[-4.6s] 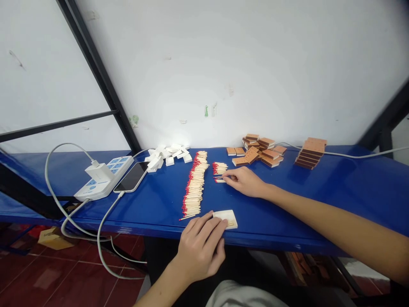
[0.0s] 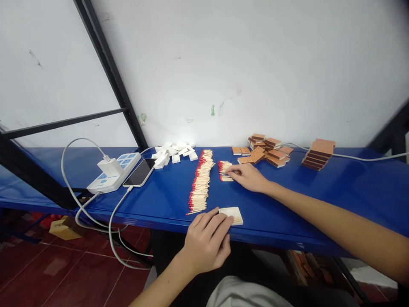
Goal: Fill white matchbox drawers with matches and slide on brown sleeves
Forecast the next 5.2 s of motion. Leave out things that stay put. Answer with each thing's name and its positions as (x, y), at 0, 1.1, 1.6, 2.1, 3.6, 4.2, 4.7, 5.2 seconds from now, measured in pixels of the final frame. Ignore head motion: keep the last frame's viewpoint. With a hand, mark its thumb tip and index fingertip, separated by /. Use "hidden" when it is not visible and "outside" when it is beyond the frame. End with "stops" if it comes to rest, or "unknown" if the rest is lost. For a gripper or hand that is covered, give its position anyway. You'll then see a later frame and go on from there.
white matchbox drawer: (231, 217) (232, 215) (233, 218) (235, 219) (237, 224) stops
right hand: (229, 173)/(226, 175) (232, 175)/(225, 176) (231, 179)/(226, 178) (229, 181)/(228, 181) (230, 183)/(233, 184) stops

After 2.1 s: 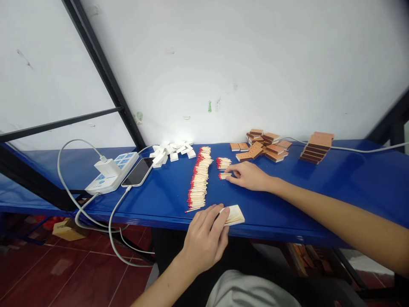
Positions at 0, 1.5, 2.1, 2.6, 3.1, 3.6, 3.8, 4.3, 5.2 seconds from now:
left hand: (223, 227)/(230, 209) (225, 231)/(233, 216) (224, 232)/(232, 217) (224, 232)/(233, 217) (223, 232)/(234, 217) (223, 231)/(233, 217) (223, 231)/(234, 217) (225, 230)/(234, 217) (225, 228)/(231, 213)

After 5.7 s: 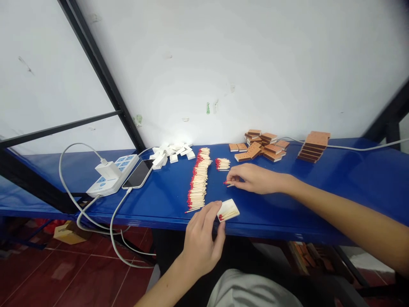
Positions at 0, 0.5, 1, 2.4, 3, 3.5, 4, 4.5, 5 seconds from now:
white matchbox drawer: (228, 211) (229, 212) (226, 213) (229, 214) (230, 215) (231, 215) (228, 213) (225, 219) (228, 214)
small bunch of red-tipped matches: (230, 182) (229, 199) (227, 210) hidden hidden hidden hidden hidden hidden
single red-tipped match: hidden hidden (231, 181) hidden (231, 182) (235, 187) (231, 189) (225, 216) hidden
left hand: (220, 225)/(221, 204) (221, 224)/(221, 204) (222, 224)/(221, 203) (222, 228)/(227, 212) (222, 228)/(229, 211) (222, 228)/(228, 209) (220, 225)/(221, 204) (220, 228)/(223, 210) (220, 228)/(224, 211)
right hand: (230, 184)/(230, 186) (230, 205)/(229, 206) (233, 210)/(231, 216) (233, 195)/(233, 194) (234, 184)/(237, 184) (237, 189)/(243, 190) (235, 193)/(241, 193) (235, 218)/(232, 219) (234, 193)/(237, 192)

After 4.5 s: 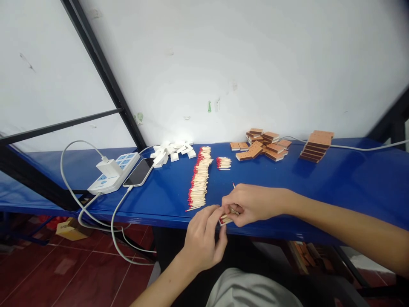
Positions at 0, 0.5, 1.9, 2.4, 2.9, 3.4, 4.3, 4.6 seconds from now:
single red-tipped match: (234, 186) (233, 187) (230, 205) hidden hidden hidden hidden hidden
right hand: (236, 218)/(232, 218) (234, 192)/(238, 191) (229, 214)/(228, 216) (227, 199)/(227, 201) (229, 176)/(224, 168) (228, 176)/(223, 164) (226, 173)/(222, 162) (225, 171)/(223, 169)

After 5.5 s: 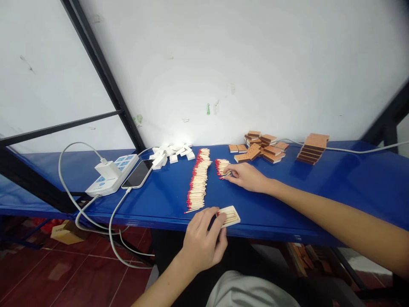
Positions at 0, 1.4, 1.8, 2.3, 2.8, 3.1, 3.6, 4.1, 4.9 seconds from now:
right hand: (226, 177)/(225, 176) (235, 181)/(235, 182) (229, 180)/(230, 181) (229, 180)/(228, 180) (230, 181)/(229, 181) (231, 179)/(229, 180) (230, 179)/(223, 180) (227, 176)/(224, 179) (232, 174)/(225, 176)

